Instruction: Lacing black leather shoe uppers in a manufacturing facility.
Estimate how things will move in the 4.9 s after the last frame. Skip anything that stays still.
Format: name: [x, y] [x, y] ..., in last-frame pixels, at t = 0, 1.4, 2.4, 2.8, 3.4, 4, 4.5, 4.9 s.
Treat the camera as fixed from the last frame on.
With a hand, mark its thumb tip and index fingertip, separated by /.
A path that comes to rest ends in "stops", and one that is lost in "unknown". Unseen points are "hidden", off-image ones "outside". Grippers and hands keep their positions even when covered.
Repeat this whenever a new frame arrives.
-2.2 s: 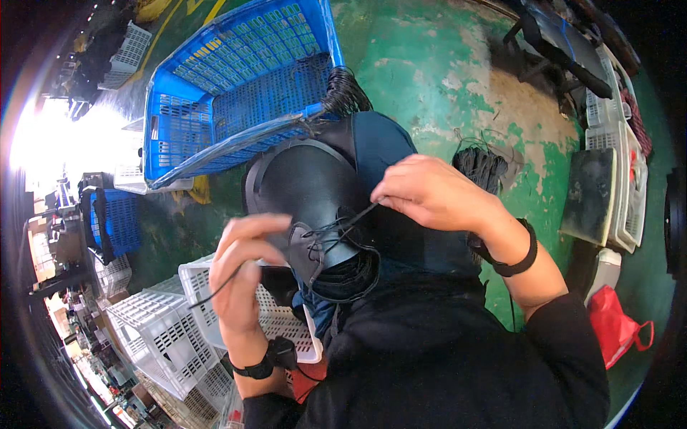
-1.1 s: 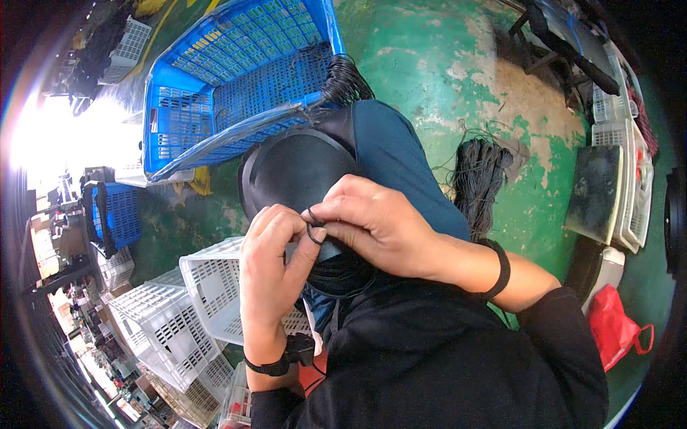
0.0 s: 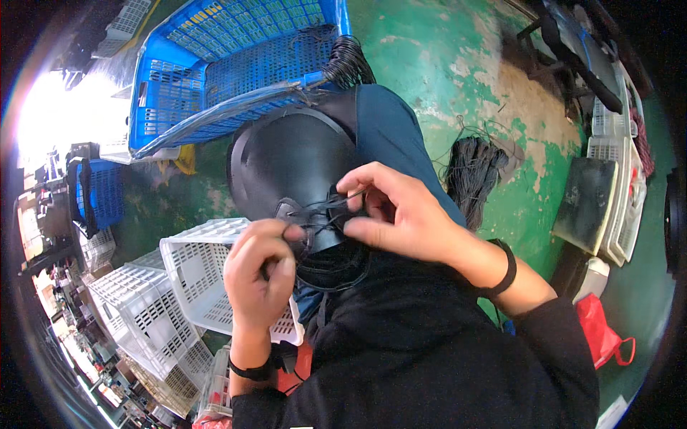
black leather shoe upper: [298, 188] [248, 261] [237, 267] stops
black leather shoe upper: hidden [293, 174] [293, 174] [293, 174] [293, 174] [294, 172] [291, 161] [269, 166]
black shoelace: hidden hidden [344, 114] [429, 178] [373, 237] [327, 182] [317, 188] [305, 202]
left hand: [294, 257]/[283, 248] [247, 286]/[239, 279] [302, 139]/[277, 88] [448, 240]/[428, 122] [343, 269]/[327, 265] [300, 224]/[292, 204] [317, 213]/[312, 195] [329, 200]/[320, 182]
right hand: [349, 230]/[344, 188] [402, 146]/[383, 132] [394, 20]/[375, 28] [460, 180]/[460, 171] [481, 156]/[486, 131] [337, 177]/[343, 174] [323, 186]/[341, 182] [306, 190]/[287, 160]

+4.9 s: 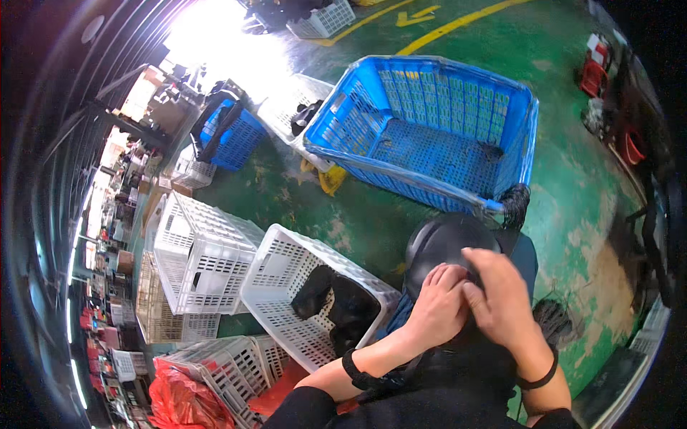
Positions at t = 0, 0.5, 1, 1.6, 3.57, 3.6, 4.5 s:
black leather shoe upper: [449, 252] [444, 266] [440, 270] [443, 267] stops
black shoelace: [450, 290] [436, 296] [428, 301] hidden [427, 298] [427, 298] [421, 293]
left hand: [465, 298]/[469, 283] [428, 318]/[421, 306] [397, 308]/[408, 301] [405, 304]/[412, 298] [408, 311]/[411, 295] [407, 311]/[411, 295] [408, 297]/[410, 291]
right hand: [469, 285]/[470, 259] [444, 299]/[450, 297] [435, 306]/[448, 303] [433, 311]/[440, 305] [438, 305]/[443, 303] [438, 306]/[444, 304] [434, 311]/[435, 297]

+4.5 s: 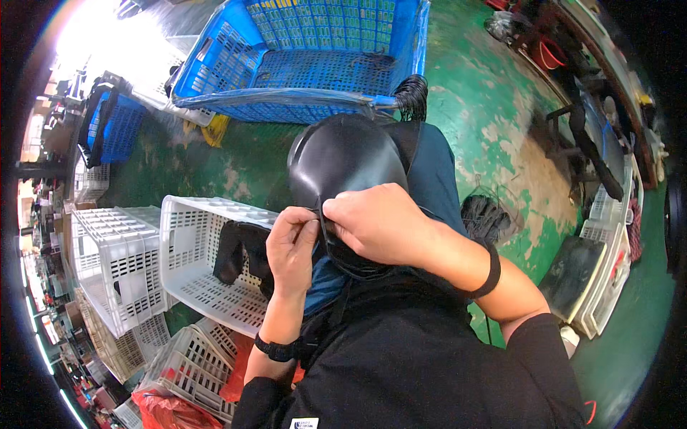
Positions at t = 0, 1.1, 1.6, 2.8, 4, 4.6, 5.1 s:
black leather shoe upper: [343, 177] [356, 170] [357, 169] [357, 175] [355, 177] [351, 184] [346, 175]
black shoelace: [321, 214] [373, 227] [377, 230] [391, 213] [384, 204] [401, 214] [322, 210]
left hand: [309, 223]/[309, 216] [371, 225]/[382, 184] [376, 218]/[387, 183] [380, 214]/[377, 211] [385, 214]/[382, 209] [347, 234]/[329, 233] [313, 222]/[318, 224]
right hand: [341, 230]/[338, 214] [391, 207]/[385, 220] [389, 213]/[384, 216] [399, 206]/[393, 209] [392, 207]/[392, 205] [522, 159]/[517, 159] [344, 229]/[337, 203]

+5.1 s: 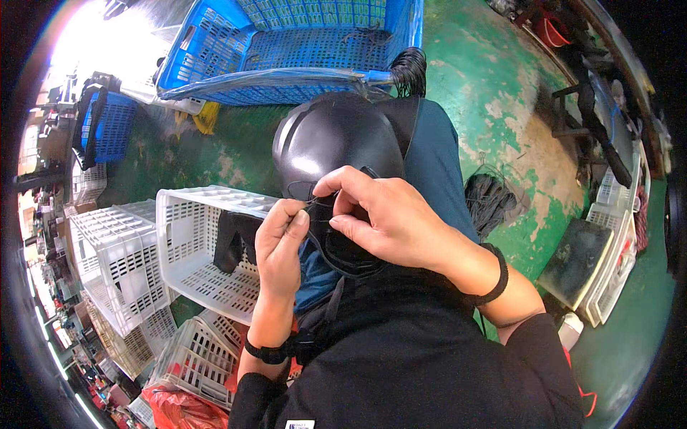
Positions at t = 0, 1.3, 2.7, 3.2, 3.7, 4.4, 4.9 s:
black leather shoe upper: [336, 161] [336, 164] [333, 175] [339, 174] [350, 173] [341, 150] [345, 125]
black shoelace: [311, 201] [325, 207] [336, 224] [353, 215] [373, 216] [358, 189] [336, 236]
left hand: [303, 212]/[309, 214] [315, 225]/[316, 220] [288, 257]/[278, 246] [296, 276]/[282, 268] [336, 356]/[343, 199] [343, 194]/[358, 175] [343, 183]/[372, 148]
right hand: [335, 221]/[325, 193] [356, 234]/[341, 181] [414, 225]/[394, 176] [431, 239]/[428, 221] [431, 236]/[443, 219] [381, 208]/[382, 198] [355, 181]/[331, 162]

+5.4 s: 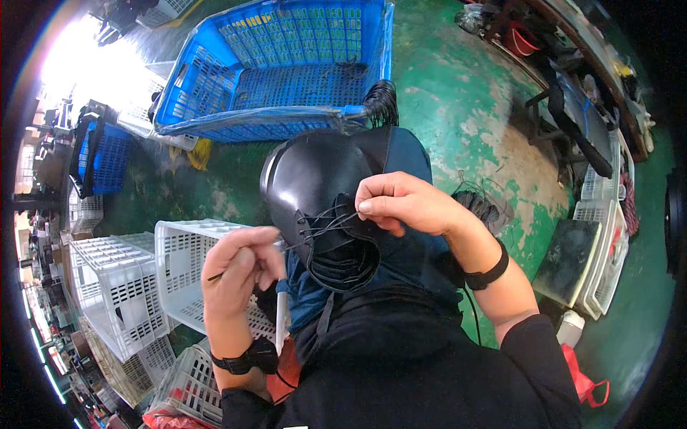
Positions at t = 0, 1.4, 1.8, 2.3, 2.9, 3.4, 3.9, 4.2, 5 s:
black leather shoe upper: [320, 195] [318, 190] [320, 192] [320, 196] [150, 301] [229, 260] [228, 268] stops
black leather shoe upper: hidden hidden hidden hidden [328, 197] [328, 197] [328, 197] [328, 197] [323, 184]
black shoelace: hidden hidden hidden hidden hidden hidden [373, 113] [341, 109] [355, 175]
left hand: [251, 250]/[275, 238] [302, 233]/[310, 235] [306, 234]/[309, 240] [262, 251]/[268, 250] [170, 317]/[166, 294] [216, 271]/[209, 263] [270, 217]/[273, 204] [316, 160]/[293, 104] [360, 237]/[353, 224]
right hand: [358, 207]/[363, 217] [340, 213]/[343, 211] [353, 223]/[354, 219] [371, 242]/[361, 201] [342, 235]/[319, 161] [417, 133]/[412, 123] [366, 101]/[371, 99] [363, 100]/[362, 99] [373, 229]/[373, 217]

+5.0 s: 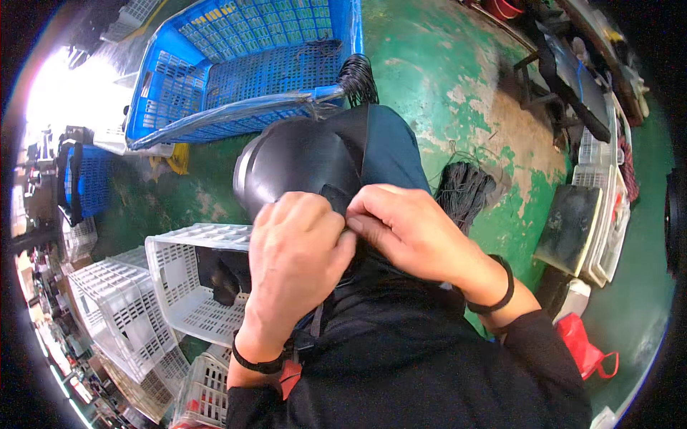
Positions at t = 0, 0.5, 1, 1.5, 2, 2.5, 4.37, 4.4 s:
black leather shoe upper: [301, 177] [303, 180] [302, 178] [306, 176] [305, 174] [311, 172] [314, 195] [313, 195]
black shoelace: [330, 168] [342, 192] [335, 191] [338, 191] hidden hidden [269, 242] [263, 241]
left hand: [344, 237]/[334, 225] [322, 212]/[317, 199] [327, 216]/[323, 200] [331, 212]/[328, 201] [336, 212]/[335, 201] [336, 211]/[338, 199] [70, 343]/[74, 340] [72, 345]/[76, 338]
right hand: [357, 228]/[356, 214] [352, 185]/[363, 185] [342, 189]/[352, 188] [349, 194]/[359, 188] [350, 193]/[359, 187] [348, 196]/[354, 182] [379, 216]/[378, 198] [382, 218]/[379, 201]

